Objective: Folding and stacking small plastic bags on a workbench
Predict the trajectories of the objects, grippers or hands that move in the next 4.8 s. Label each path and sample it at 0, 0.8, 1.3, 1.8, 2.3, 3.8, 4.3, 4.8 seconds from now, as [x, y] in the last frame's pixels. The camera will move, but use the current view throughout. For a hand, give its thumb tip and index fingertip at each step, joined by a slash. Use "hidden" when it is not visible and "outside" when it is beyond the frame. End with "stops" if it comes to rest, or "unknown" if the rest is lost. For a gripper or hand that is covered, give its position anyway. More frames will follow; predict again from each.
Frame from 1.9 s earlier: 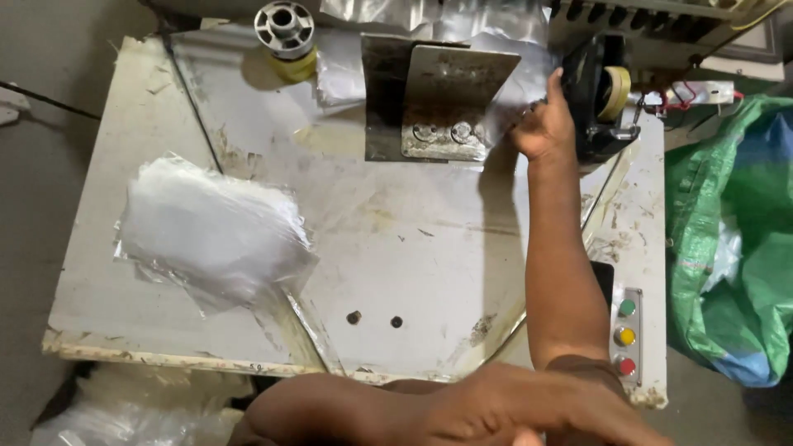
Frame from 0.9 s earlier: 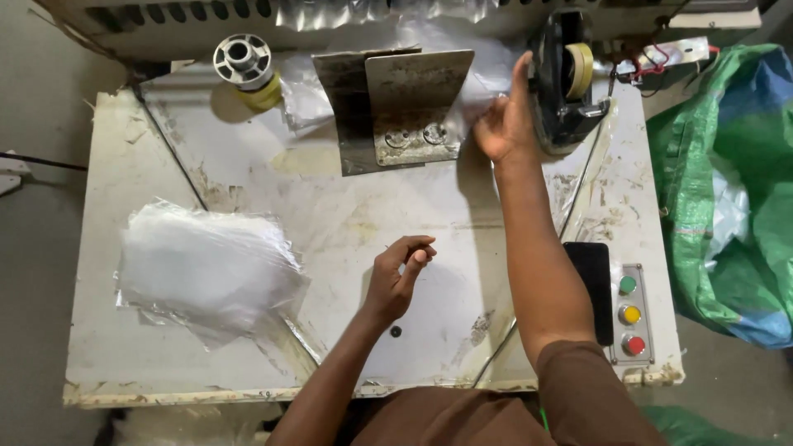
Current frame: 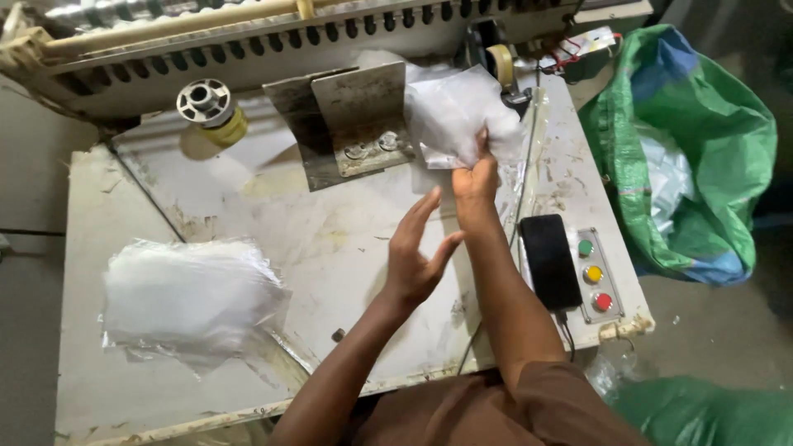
bundle of clear plastic bags: [461, 118] [382, 338] [341, 355] [339, 304] [318, 245] [417, 377] [399, 360] [401, 302]
bundle of clear plastic bags: [403, 77] [436, 216] [432, 304] [447, 278] [452, 203] stops
left hand: [458, 225]/[435, 189] [422, 298]/[398, 307] [345, 318]/[339, 333] [320, 299]/[318, 307] [320, 276]/[319, 279] [395, 391]/[377, 416] [393, 349]/[373, 365] [376, 301]/[357, 273]
right hand: [487, 125]/[483, 118] [460, 255]/[438, 212] [420, 284]/[427, 280] [440, 256]/[438, 250] [459, 173]/[489, 168] [437, 364]/[411, 331] [433, 344]/[418, 343] [413, 315]/[418, 291]

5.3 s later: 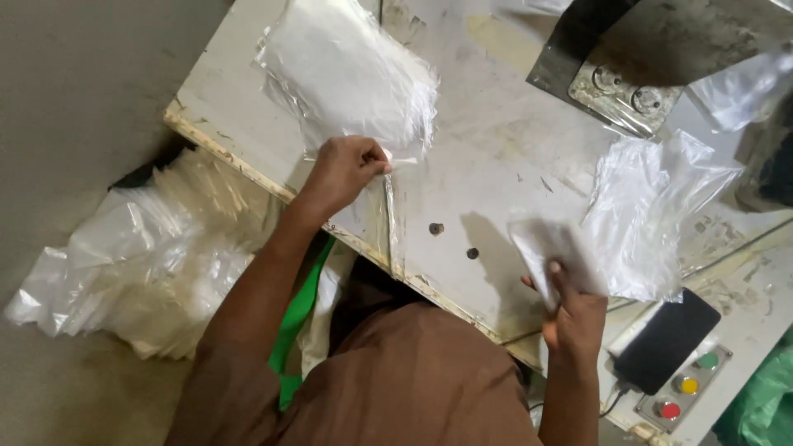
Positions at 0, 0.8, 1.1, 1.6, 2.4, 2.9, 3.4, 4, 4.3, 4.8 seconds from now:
bundle of clear plastic bags: [558, 258] [538, 255] [537, 215] [512, 258] [490, 242] [491, 266] [490, 305] [483, 307] [539, 262] [531, 247]
single clear plastic bag: [359, 186] [519, 214] [537, 215] [517, 258] [490, 242] [497, 256] [490, 305] [483, 307] [539, 262] [531, 247]
left hand: [390, 172]/[385, 167] [508, 242]/[521, 205] [547, 238]/[563, 224] [514, 267]/[531, 235] [484, 257]/[497, 212] [492, 258]/[501, 219] [490, 287]/[500, 276] [488, 278]/[486, 271] [536, 253]/[544, 248] [508, 266]/[537, 262]
right hand: [550, 264]/[562, 257] [567, 275]/[571, 263] [538, 247]/[554, 234] [525, 253]/[519, 257] [475, 265]/[503, 217] [516, 260]/[529, 234] [517, 297]/[518, 282] [504, 278]/[507, 275] [559, 261]/[569, 255] outside

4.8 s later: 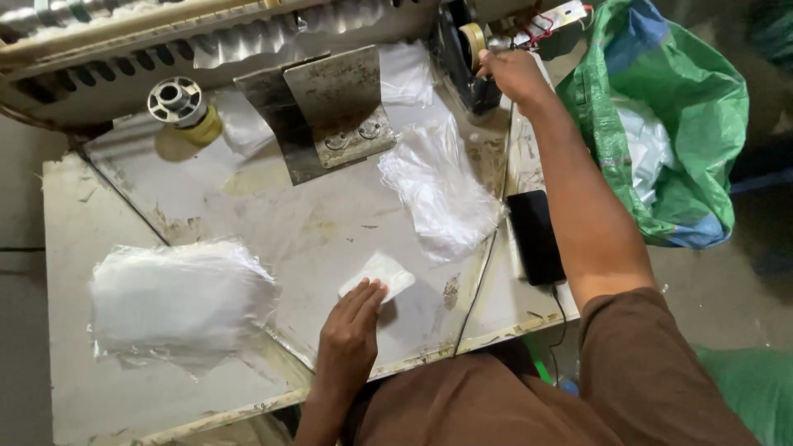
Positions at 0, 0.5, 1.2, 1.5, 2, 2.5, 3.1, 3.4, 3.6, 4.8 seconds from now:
bundle of clear plastic bags: [378, 280] [399, 267] [411, 274] stops
bundle of clear plastic bags: [440, 186] [440, 186] [440, 186] [441, 184] [409, 165] [406, 363] [403, 368] [389, 307] [382, 291] [380, 315]
single clear plastic bag: [378, 280] [399, 267] [411, 274] stops
left hand: [373, 308]/[385, 288] [393, 298]/[408, 281] [421, 251]/[389, 221] [396, 209]/[395, 204] [398, 234]/[385, 202] [383, 398]/[394, 400] [392, 379]/[374, 351] [372, 317]/[344, 299] [362, 297]/[355, 275] [351, 314]/[364, 310]
right hand: [486, 49]/[482, 76] [484, 143]/[478, 140] [451, 203]/[476, 170] [436, 179]/[461, 175] [426, 210]/[430, 203] [430, 357]/[418, 366] [412, 331]/[392, 356] [408, 313]/[405, 299] [410, 300]/[405, 279] [391, 307]/[375, 294]

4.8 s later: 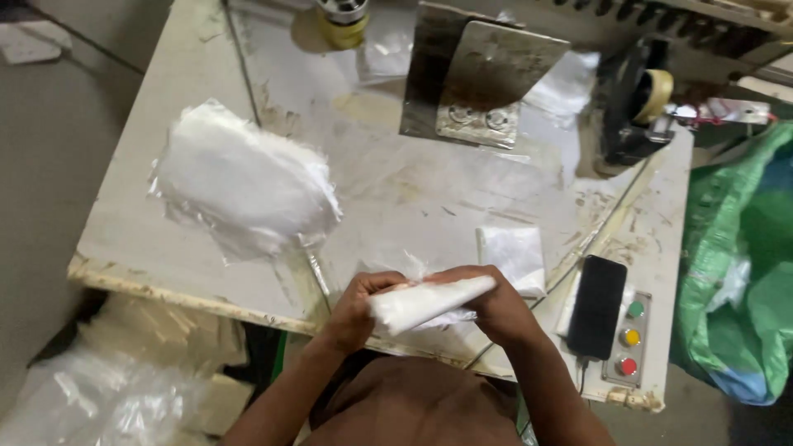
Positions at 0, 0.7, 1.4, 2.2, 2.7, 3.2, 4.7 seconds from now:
bundle of clear plastic bags: [428, 304] [453, 260] [432, 266] [444, 271] [437, 298] [448, 338] [470, 271]
left hand: [404, 288]/[416, 290] [468, 259]/[471, 253] [430, 274]/[419, 234] [431, 269]/[430, 230] [428, 288]/[430, 262] [444, 314]/[443, 298] [456, 294]/[475, 286]
right hand: [444, 302]/[434, 283] [468, 272]/[466, 251] [451, 270]/[439, 261] [440, 271]/[455, 228] [449, 284]/[447, 258] [460, 312]/[459, 306] [615, 196]/[612, 212]

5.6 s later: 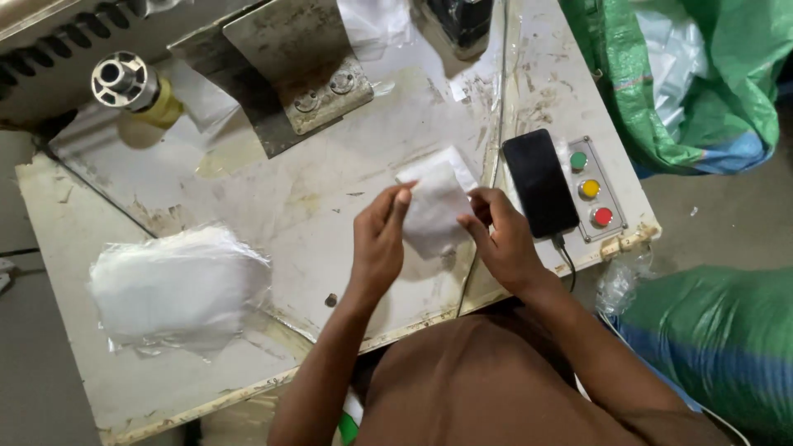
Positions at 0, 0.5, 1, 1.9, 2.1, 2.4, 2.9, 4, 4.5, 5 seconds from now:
bundle of clear plastic bags: [444, 192] [433, 231] [648, 47] hidden hidden hidden hidden hidden hidden hidden
bundle of clear plastic bags: [434, 211] [432, 233] [645, 54] hidden hidden hidden hidden hidden hidden hidden
single clear plastic bag: [444, 192] [433, 231] [648, 47] hidden hidden hidden hidden hidden hidden hidden
bundle of clear plastic bags: hidden hidden hidden [334, 27] [334, 27] [334, 27] [334, 27] [362, 17] [360, 7] [414, 25]
left hand: [408, 194]/[419, 184] [432, 243]/[421, 217] [411, 224]/[407, 179] outside/[351, 317] [177, 241]/[266, 156] [205, 119]/[217, 99] [157, 131]/[161, 113] [355, 222]/[337, 202] [368, 226]/[360, 206] [371, 230]/[362, 210]
right hand: [456, 219]/[467, 196] [449, 247]/[458, 215] [647, 105]/[670, 65] [364, 213]/[353, 206] [365, 214]/[351, 208] [369, 218]/[356, 211] [367, 213]/[355, 206] outside/[392, 21] outside [419, 30]/[426, 23]

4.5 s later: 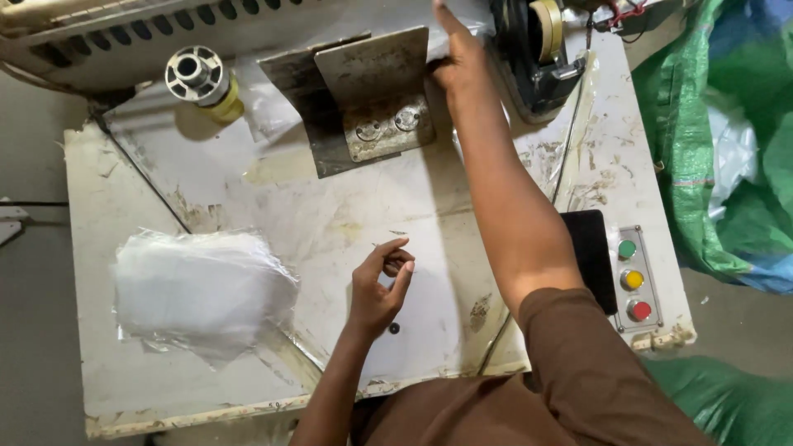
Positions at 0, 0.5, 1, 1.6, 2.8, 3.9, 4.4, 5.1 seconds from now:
bundle of clear plastic bags: [444, 47] [488, 72] [582, 230] [350, 379] [285, 300] [435, 445] [408, 407] [400, 380]
bundle of clear plastic bags: hidden hidden [480, 116] [435, 235] [482, 210] [480, 228] stops
left hand: [410, 266]/[407, 244] [415, 272]/[409, 250] [531, 185]/[536, 183] [371, 342]/[350, 341] [275, 294]/[275, 306] [395, 373]/[397, 368] [395, 411]/[415, 399] [400, 349]/[384, 325]
right hand: [442, 10]/[439, 29] [488, 75]/[495, 69] [574, 245]/[574, 227] [431, 298]/[378, 254] [481, 184]/[490, 193] [459, 396]/[445, 360] [465, 379]/[448, 323] [423, 350]/[422, 337]

